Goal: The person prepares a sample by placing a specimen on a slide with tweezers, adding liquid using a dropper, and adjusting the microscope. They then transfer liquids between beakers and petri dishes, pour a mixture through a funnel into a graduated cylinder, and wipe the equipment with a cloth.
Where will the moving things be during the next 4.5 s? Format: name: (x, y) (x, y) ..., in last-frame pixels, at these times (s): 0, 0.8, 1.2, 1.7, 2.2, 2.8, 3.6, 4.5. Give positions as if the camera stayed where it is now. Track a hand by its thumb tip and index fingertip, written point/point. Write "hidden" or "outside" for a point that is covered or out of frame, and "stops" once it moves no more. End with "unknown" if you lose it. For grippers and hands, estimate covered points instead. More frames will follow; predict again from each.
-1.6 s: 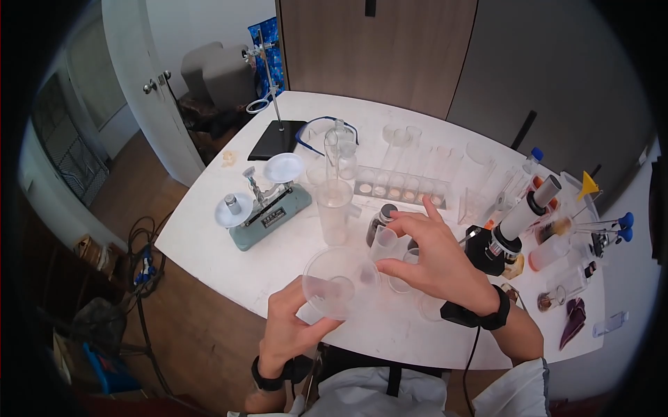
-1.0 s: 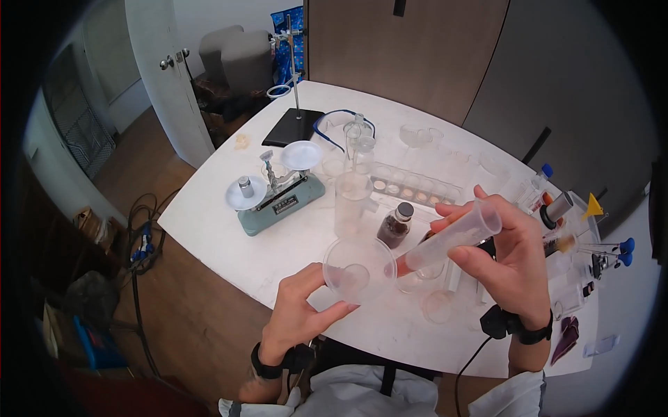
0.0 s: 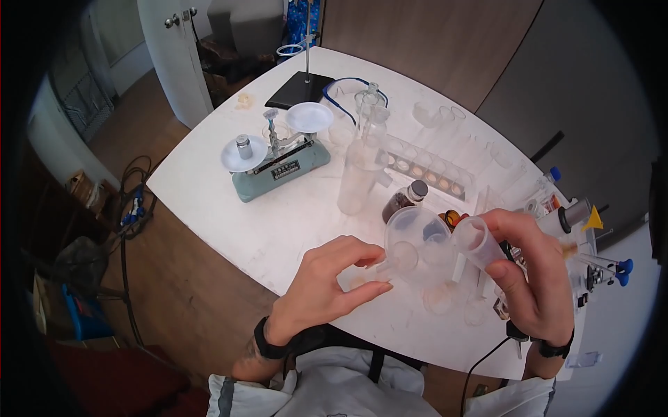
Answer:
small translucent plastic graduated cylinder: (483, 250) (483, 249) (484, 248) (482, 249) (482, 251) (473, 250) (496, 242) (432, 232)
clear plastic funnel: (416, 244) (433, 247) (429, 249) (427, 250) (429, 252) (429, 250) (422, 253) (324, 230)
glass test tube: (378, 270) (390, 273) (388, 271) (388, 273) (389, 273) (389, 273) (389, 274) (346, 263)
left hand: (385, 286)/(381, 255) (397, 288)/(395, 258) (397, 288)/(393, 257) (397, 289)/(393, 258) (394, 289)/(394, 259) (395, 289)/(393, 259) (393, 289)/(392, 261) (352, 283)/(341, 250)
right hand: (482, 268)/(480, 224) (487, 263)/(483, 226) (491, 262)/(485, 228) (489, 264)/(485, 228) (493, 268)/(486, 229) (495, 268)/(478, 234) (498, 269)/(502, 212) (433, 239)/(444, 209)

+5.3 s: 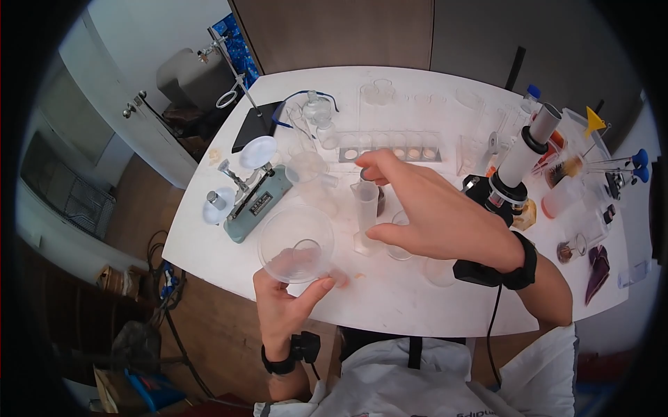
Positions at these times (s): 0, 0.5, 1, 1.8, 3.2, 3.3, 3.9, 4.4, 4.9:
clear plastic funnel: (296, 245) (300, 245) (332, 85) (418, 224) (410, 225) stops
glass test tube: (325, 268) (318, 260) (321, 265) (314, 265) (325, 78) (330, 86) (340, 105) (343, 108) (349, 125)
left hand: (332, 284)/(314, 253) (334, 285)/(319, 256) (331, 282)/(316, 258) (326, 283)/(310, 258) (327, 60)/(320, 57) (331, 70)/(323, 66) (341, 94)/(332, 87) (344, 98)/(334, 89) (346, 111)/(338, 105)
right hand: (374, 226)/(367, 165) (319, 278)/(310, 213) (325, 138)/(327, 37) (410, 245)/(418, 185) (501, 312)/(538, 238) (503, 315)/(539, 241) (506, 312)/(542, 241) (506, 306)/(539, 237) (506, 306)/(538, 237)

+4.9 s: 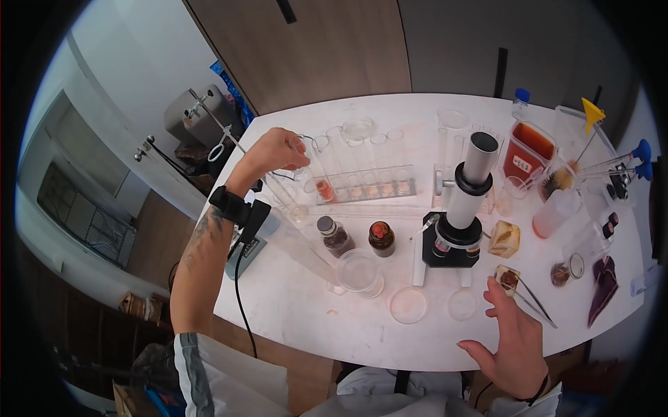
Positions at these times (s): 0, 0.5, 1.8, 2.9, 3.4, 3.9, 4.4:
purple cloth: (604, 287) (604, 287) (536, 392) (341, 317) (386, 342) (474, 360) (613, 285)
left hand: (306, 163)/(300, 156) (302, 158)/(297, 155) (343, 390)/(339, 370) (341, 338)/(332, 316) (359, 373)/(364, 361) (346, 349)/(349, 342) (340, 335)/(339, 333)
right hand: (460, 349)/(494, 280) (473, 347)/(502, 295) (563, 415)/(571, 378) (442, 389)/(441, 367) (385, 376)/(375, 358) (483, 383)/(481, 365) (611, 299)/(620, 283)

